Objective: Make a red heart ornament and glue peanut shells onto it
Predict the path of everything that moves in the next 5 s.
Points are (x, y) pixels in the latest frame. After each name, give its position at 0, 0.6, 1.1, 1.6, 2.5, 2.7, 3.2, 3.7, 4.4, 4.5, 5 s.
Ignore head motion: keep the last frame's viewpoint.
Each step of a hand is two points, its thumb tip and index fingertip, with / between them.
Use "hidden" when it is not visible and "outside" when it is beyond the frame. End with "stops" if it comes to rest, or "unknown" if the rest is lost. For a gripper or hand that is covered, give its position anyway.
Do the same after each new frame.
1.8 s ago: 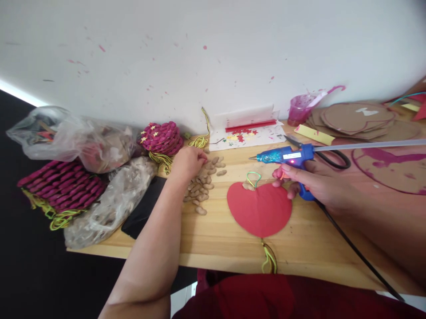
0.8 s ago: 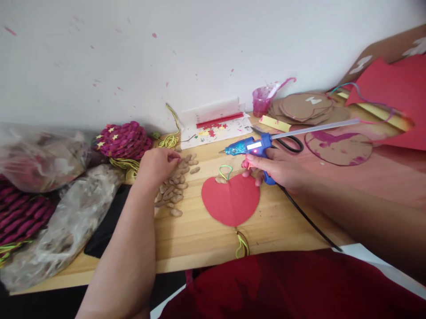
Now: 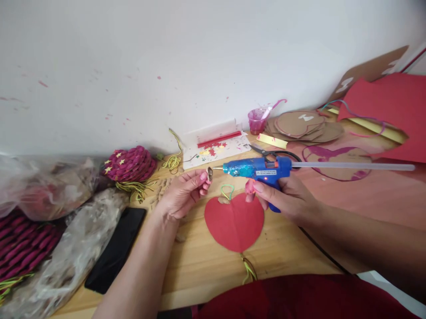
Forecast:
right hand: (253, 183)/(252, 195) (249, 184)/(252, 198) (251, 179)/(253, 194) (249, 185)/(254, 200) (249, 184)/(258, 200) (249, 183)/(259, 200) (248, 184)/(259, 200) (248, 184)/(257, 201) (247, 190)/(259, 206) stops

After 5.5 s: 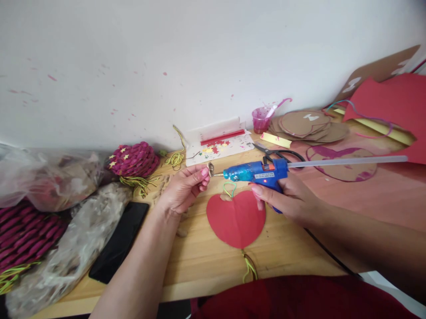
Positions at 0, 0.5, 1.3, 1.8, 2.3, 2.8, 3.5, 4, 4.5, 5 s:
blue hot glue gun: (265, 172) (263, 170) (262, 163) (262, 164) stops
peanut shell: (211, 168) (211, 169) (242, 196) stops
left hand: (212, 171)/(208, 173) (213, 171)/(209, 174) (237, 198)/(241, 197) (239, 200)/(240, 198) (238, 198)/(240, 197) (238, 198)/(241, 197) (237, 197)/(239, 197) (233, 192)/(236, 189) (234, 194)/(237, 190) (236, 195)/(240, 197)
right hand: (250, 187)/(262, 201) (251, 186)/(260, 200) (247, 170)/(251, 182) (247, 171)/(248, 183) (247, 172)/(249, 187) (247, 173)/(247, 186) (246, 175)/(244, 183) (246, 174)/(247, 185) stops

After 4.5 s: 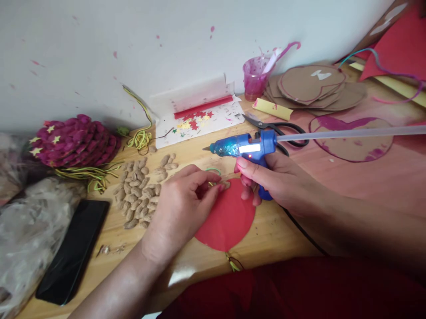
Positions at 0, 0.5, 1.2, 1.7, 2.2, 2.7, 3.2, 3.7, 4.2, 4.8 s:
blue hot glue gun: (252, 146) (251, 147) (252, 147) (250, 147) (260, 138) (263, 132) (268, 126) (269, 125) (267, 128) (264, 132)
peanut shell: (225, 184) (225, 185) (229, 183) (228, 181) (226, 182) (229, 176) (231, 171) stops
left hand: (217, 185)/(221, 180) (220, 185)/(224, 187) (219, 186)/(222, 194) (219, 184)/(221, 192) (212, 190)/(224, 190) (213, 216)/(235, 191) (220, 209)/(231, 163) (229, 235)/(235, 164) (233, 216)/(235, 172) (238, 219)/(231, 171)
right hand: (232, 161)/(238, 172) (233, 160)/(235, 172) (230, 162)/(238, 172) (229, 160)/(238, 172) (238, 148)/(246, 162) (241, 143)/(247, 156) (244, 134)/(252, 153) (244, 130)/(252, 150) (243, 136)/(251, 153) (242, 143)/(246, 154)

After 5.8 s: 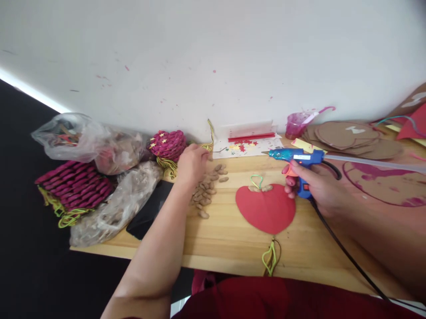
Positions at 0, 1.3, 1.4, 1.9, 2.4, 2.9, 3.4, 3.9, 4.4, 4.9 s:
left hand: (207, 153)/(210, 155) (196, 149)/(194, 159) (192, 149)/(193, 151) (187, 152)/(190, 158) (192, 160)/(193, 162) (192, 163)/(198, 161) (200, 162)/(206, 161) (202, 161)/(212, 160) (203, 159)/(211, 158) (204, 153)/(202, 162)

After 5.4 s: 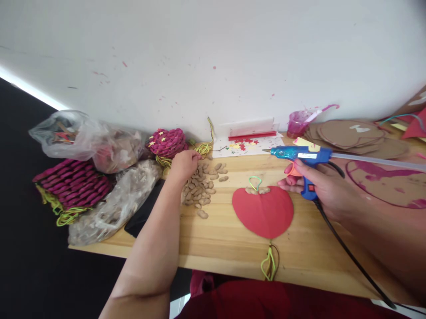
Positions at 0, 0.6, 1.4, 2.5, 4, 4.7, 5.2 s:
left hand: (197, 157)/(200, 159) (199, 158)/(204, 157) (198, 162)/(210, 157) (198, 156)/(203, 154) (198, 163)/(206, 162) (206, 165)/(208, 165) (197, 153)/(200, 158)

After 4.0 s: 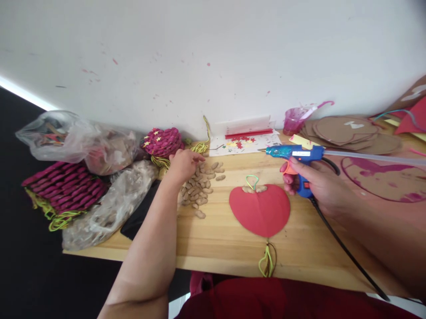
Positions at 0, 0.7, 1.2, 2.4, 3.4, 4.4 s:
left hand: (195, 162)/(203, 161) (203, 164)/(205, 164) (194, 153)/(197, 157) (200, 160)/(203, 160) stops

